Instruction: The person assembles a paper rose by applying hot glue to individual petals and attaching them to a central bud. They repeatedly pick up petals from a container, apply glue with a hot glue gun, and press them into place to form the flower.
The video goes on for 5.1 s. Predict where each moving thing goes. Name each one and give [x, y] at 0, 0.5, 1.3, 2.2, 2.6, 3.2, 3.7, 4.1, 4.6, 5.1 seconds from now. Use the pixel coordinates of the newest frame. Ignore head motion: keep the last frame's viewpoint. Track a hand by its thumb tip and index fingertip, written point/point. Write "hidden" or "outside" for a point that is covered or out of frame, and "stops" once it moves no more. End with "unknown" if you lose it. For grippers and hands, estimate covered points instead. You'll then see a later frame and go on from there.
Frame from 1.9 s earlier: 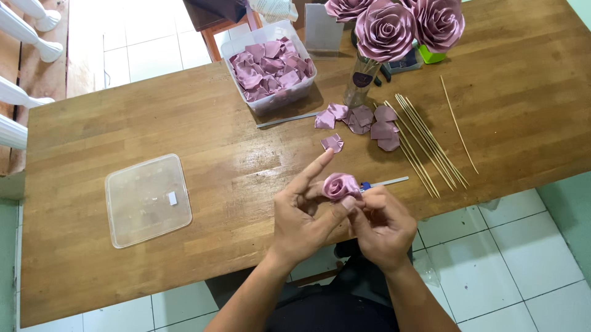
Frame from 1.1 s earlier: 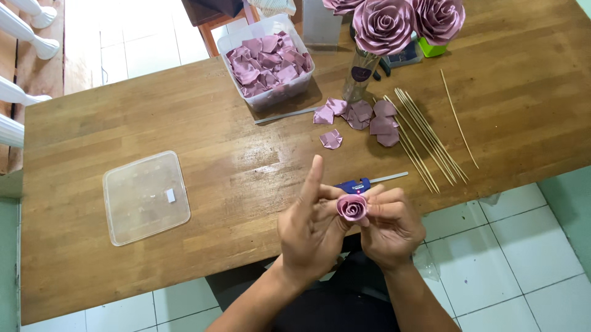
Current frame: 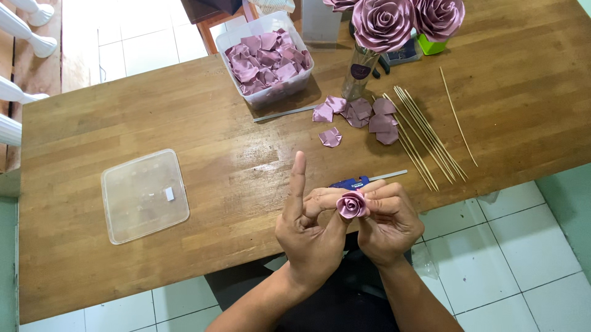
pink rose on wooden skewer: [351, 206] [352, 220] [335, 165] [332, 161] stops
blue hot glue gun: [353, 184] [353, 184] [353, 184] [353, 184] [359, 186] [388, 175] [351, 199] [351, 194] [358, 183] [370, 181]
pink satin petal: [322, 113] [322, 113] [322, 113] [303, 163] [311, 185] [313, 172] [313, 171] [312, 172] [320, 179] [321, 178]
left hand: [359, 199]/[328, 165] [371, 214]/[297, 162] [300, 180]/[293, 169] [292, 180]/[280, 161] [306, 190]/[300, 187] [307, 179]/[302, 166] [306, 175]/[305, 163] [308, 176]/[307, 164] [316, 180]/[316, 168] [314, 181]/[315, 169]
right hand: [355, 207]/[361, 210] [363, 215]/[364, 215] [347, 153]/[349, 151] [314, 168]/[307, 163] [353, 198]/[368, 187] [368, 190]/[369, 198] [337, 203]/[349, 205] [339, 202]/[354, 208] [344, 189]/[361, 200] [350, 188]/[362, 196]

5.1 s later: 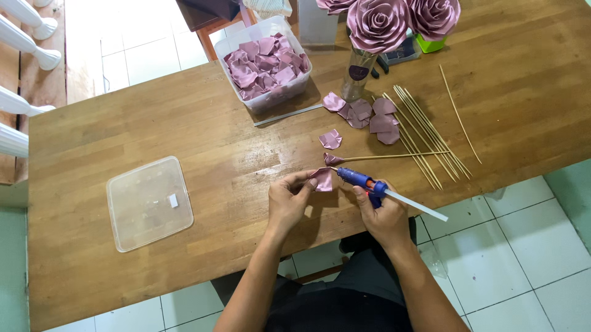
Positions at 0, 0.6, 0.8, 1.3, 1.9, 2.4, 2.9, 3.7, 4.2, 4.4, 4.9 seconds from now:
pink rose on wooden skewer: [332, 160] [332, 160] [332, 159] [355, 163] [339, 182] [343, 191] [346, 199] [353, 210] [357, 219] [364, 208] [366, 210]
blue hot glue gun: [364, 183] [357, 187] [352, 193] stops
pink satin petal: [321, 180] [304, 171] [299, 168] [313, 172] [334, 169] [339, 205] [333, 197] hidden hidden hidden hidden
left hand: [316, 182]/[317, 170] [300, 176]/[295, 171] [296, 173]/[292, 168] [304, 169]/[306, 170] [324, 172]/[326, 176] [353, 196]/[323, 155] [350, 190]/[315, 150] [359, 199]/[301, 143] [368, 212]/[344, 146] [357, 269]/[317, 134] [352, 204]/[317, 162]
right hand: [352, 189]/[364, 196] [366, 185]/[378, 189] [349, 159]/[349, 154] [355, 172]/[357, 163] [350, 174]/[354, 176] [346, 184]/[355, 185] [347, 189]/[354, 190] [345, 208]/[355, 200] [343, 211]/[358, 205] [349, 206]/[366, 200] [349, 205]/[369, 195]

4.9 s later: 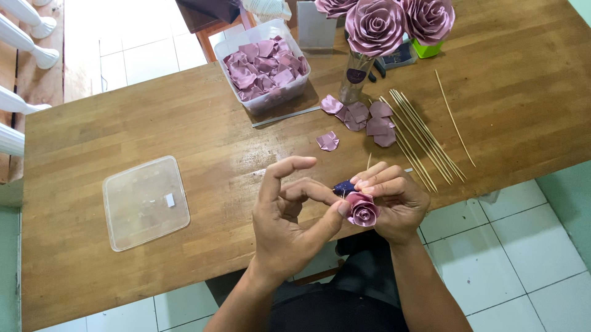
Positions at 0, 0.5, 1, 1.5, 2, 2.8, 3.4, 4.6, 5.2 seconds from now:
pink rose on wooden skewer: [361, 210] [353, 172] [357, 201] [335, 175] [332, 169] stops
blue hot glue gun: [344, 188] [344, 188] [344, 188] [344, 188] [344, 188] [344, 188] [344, 188] [369, 193] [348, 209]
pink satin petal: [331, 104] [331, 104] [331, 104] [331, 104] [331, 104] [317, 140] [319, 149] stops
pink satin petal: [380, 110] [380, 110] [380, 110] [380, 110] [380, 110] [380, 110] [385, 114] [313, 183] [315, 179]
left hand: [348, 204]/[314, 163] [356, 192]/[293, 159] [352, 217]/[340, 211] [276, 168]/[282, 164] [296, 176]/[294, 172] [297, 175]/[295, 171] [296, 178]/[293, 174] [306, 191]/[307, 176] [308, 182]/[310, 173]
right hand: [345, 205]/[364, 196] [352, 190]/[362, 193] [352, 206]/[363, 205] [357, 162]/[356, 171] [357, 140]/[360, 139] [314, 146]/[323, 141] [381, 114]/[385, 109] [364, 210]/[380, 192] [340, 214]/[351, 212]

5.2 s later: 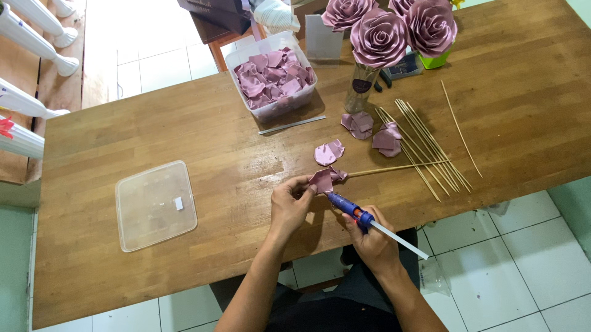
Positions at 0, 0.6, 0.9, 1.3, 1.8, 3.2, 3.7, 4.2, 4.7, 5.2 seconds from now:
pink rose on wooden skewer: [339, 175] [339, 175] [339, 175] [339, 175] [339, 175] [332, 176] [327, 204] [334, 216] [339, 229] [352, 213]
blue hot glue gun: [353, 211] [362, 206] [364, 197] [374, 191] [366, 197] [353, 201] stops
left hand: [315, 186]/[317, 178] [318, 191]/[319, 180] [320, 196]/[322, 185] [313, 194]/[313, 184] [308, 185]/[306, 178] [326, 199]/[317, 181] [337, 205]/[303, 173] [338, 208]/[306, 182] [340, 217]/[334, 210] [327, 214]/[299, 177]
right hand: [346, 218]/[357, 217] [350, 211]/[366, 220] [353, 202]/[369, 212] [372, 192]/[371, 216] [374, 187]/[386, 188] [334, 178]/[335, 180] [323, 206]/[331, 208] [325, 204]/[335, 206] [328, 217]/[335, 214] [346, 202]/[349, 197]

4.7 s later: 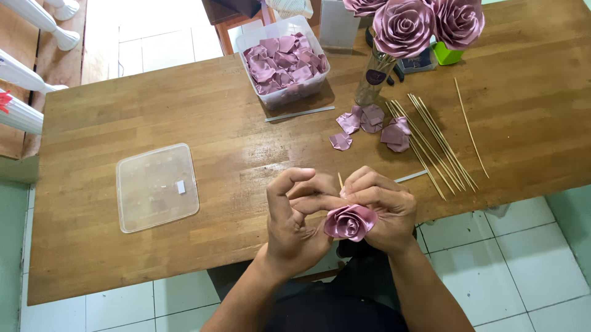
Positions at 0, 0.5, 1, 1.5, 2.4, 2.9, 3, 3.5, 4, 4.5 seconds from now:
pink rose on wooden skewer: [350, 222] [366, 207] [331, 175] [329, 168] stops
pink satin petal: [372, 115] [372, 115] [372, 115] [372, 115] [366, 147] [363, 151] stops
pink satin petal: [358, 113] [358, 113] [358, 113] [358, 113] [358, 113] [359, 115] [360, 115] [326, 179] [313, 181] [311, 177]
left hand: [351, 211]/[345, 203] [341, 207]/[313, 167] [280, 160]/[262, 148] [293, 178]/[289, 172] [294, 181]/[289, 175] [294, 182]/[290, 175] [294, 181]/[290, 175] [327, 177]/[326, 168] [311, 186]/[307, 175] [308, 178]/[303, 169]
right hand: [339, 210]/[345, 207] [358, 196]/[360, 191] [351, 172]/[352, 173] [366, 135]/[369, 131] [355, 140]/[361, 126] [363, 125]/[360, 117] [358, 122]/[360, 118] [339, 174]/[338, 183] [379, 214]/[393, 198] [364, 216]/[365, 211]

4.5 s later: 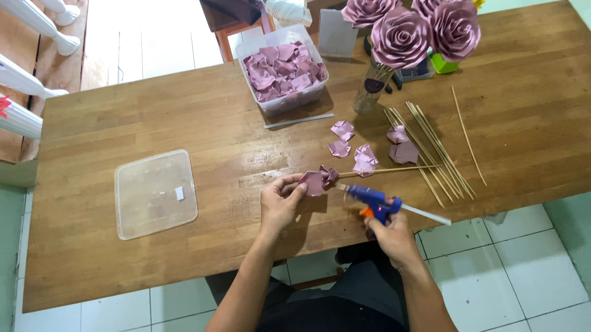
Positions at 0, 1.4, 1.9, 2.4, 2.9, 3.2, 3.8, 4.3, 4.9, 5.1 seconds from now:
pink rose on wooden skewer: [329, 176] [329, 176] [329, 176] [329, 176] [326, 170] [349, 169] [352, 184] [354, 188] [352, 204] [350, 207]
blue hot glue gun: [375, 200] [359, 195] [366, 191] [362, 199] [362, 208] [362, 208] [362, 208] [362, 208] hidden hidden
pink satin petal: [312, 184] [320, 188] [321, 187] [302, 181] [298, 180] [319, 180] [345, 170] [350, 173] hidden hidden
left hand: [309, 185]/[304, 175] [316, 187]/[313, 179] [316, 188]/[313, 179] [296, 183]/[293, 176] [291, 179]/[288, 177] [309, 176]/[312, 177] [335, 177]/[338, 182] [357, 208]/[333, 173] [351, 197]/[312, 166] [349, 199]/[295, 172]
right hand: [364, 223]/[366, 218] [347, 201]/[361, 210] [350, 197]/[362, 209] [364, 200]/[378, 204] [343, 170]/[343, 169] [355, 173]/[357, 167] [355, 171]/[360, 177] [352, 183]/[356, 187] [339, 202]/[351, 198] [338, 201]/[348, 200]

